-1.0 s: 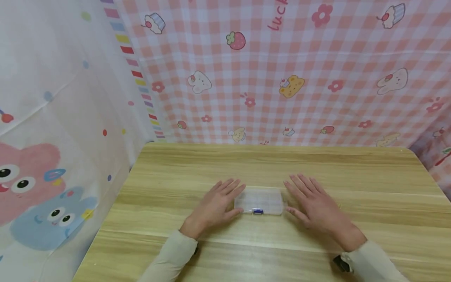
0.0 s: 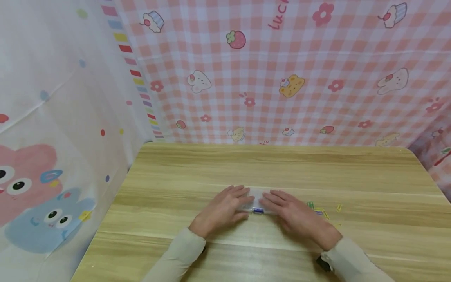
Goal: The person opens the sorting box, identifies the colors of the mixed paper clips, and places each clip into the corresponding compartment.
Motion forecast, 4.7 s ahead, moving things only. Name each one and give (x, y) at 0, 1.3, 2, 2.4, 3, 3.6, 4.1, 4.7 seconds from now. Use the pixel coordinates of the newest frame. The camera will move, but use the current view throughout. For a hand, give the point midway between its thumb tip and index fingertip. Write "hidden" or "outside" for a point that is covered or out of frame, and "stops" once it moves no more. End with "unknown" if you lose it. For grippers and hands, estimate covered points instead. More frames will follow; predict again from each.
left hand: (249, 204) (250, 195) (250, 194) (250, 194) (251, 196) (251, 197) (252, 201) (250, 191)
right hand: (265, 205) (257, 198) (257, 197) (256, 197) (260, 203) (274, 197) (277, 195) (278, 195)

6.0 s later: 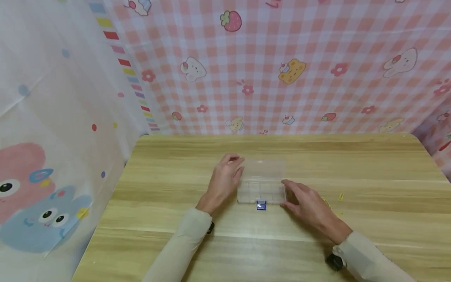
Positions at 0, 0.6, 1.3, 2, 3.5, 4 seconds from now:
left hand: (242, 162) (248, 176) (250, 185) (251, 188) stops
right hand: (278, 190) (278, 189) (279, 189) (283, 189) (334, 189) (333, 193)

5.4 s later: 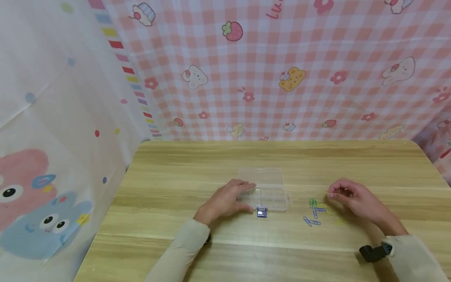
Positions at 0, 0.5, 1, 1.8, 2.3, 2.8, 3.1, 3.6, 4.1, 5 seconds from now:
yellow paper clip: (326, 195) (305, 185) (290, 183) (282, 186) (280, 194) stops
right hand: (323, 192) (301, 181) (288, 179) (278, 183) (277, 184) (289, 185) (309, 192) (324, 203) (333, 215) (332, 214)

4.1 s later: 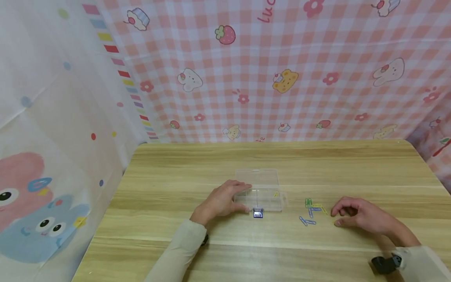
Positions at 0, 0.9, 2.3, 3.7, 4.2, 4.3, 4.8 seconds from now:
yellow paper clip: (334, 221) (331, 217) (321, 195) (285, 184) (278, 186) stops
right hand: (328, 215) (327, 213) (318, 192) (283, 182) (277, 183) stops

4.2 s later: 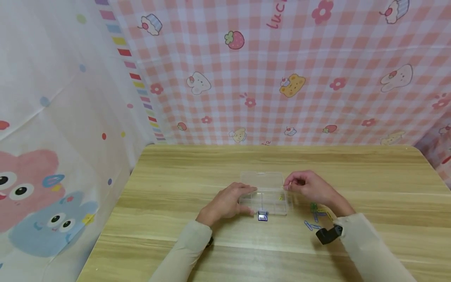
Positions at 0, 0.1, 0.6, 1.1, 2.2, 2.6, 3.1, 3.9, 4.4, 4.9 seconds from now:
yellow paper clip: (283, 189) (283, 189) (281, 191) (277, 197) stops
yellow paper clip: (330, 215) (330, 215) (330, 215) (330, 215) (330, 215) (330, 215) (330, 214) (329, 212) (329, 212) (327, 206)
right hand: (282, 186) (282, 186) (280, 187) (282, 187) (322, 206) (323, 211) (323, 211) (325, 211) (326, 210) (325, 204)

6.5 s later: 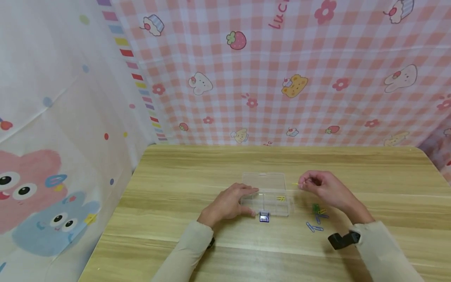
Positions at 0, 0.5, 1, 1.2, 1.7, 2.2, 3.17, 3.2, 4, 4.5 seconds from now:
yellow paper clip: (297, 184) (289, 185) (284, 191) (283, 192) (282, 195) stops
right hand: (295, 184) (288, 184) (284, 188) (283, 189) (281, 191) (294, 191) (317, 203) stops

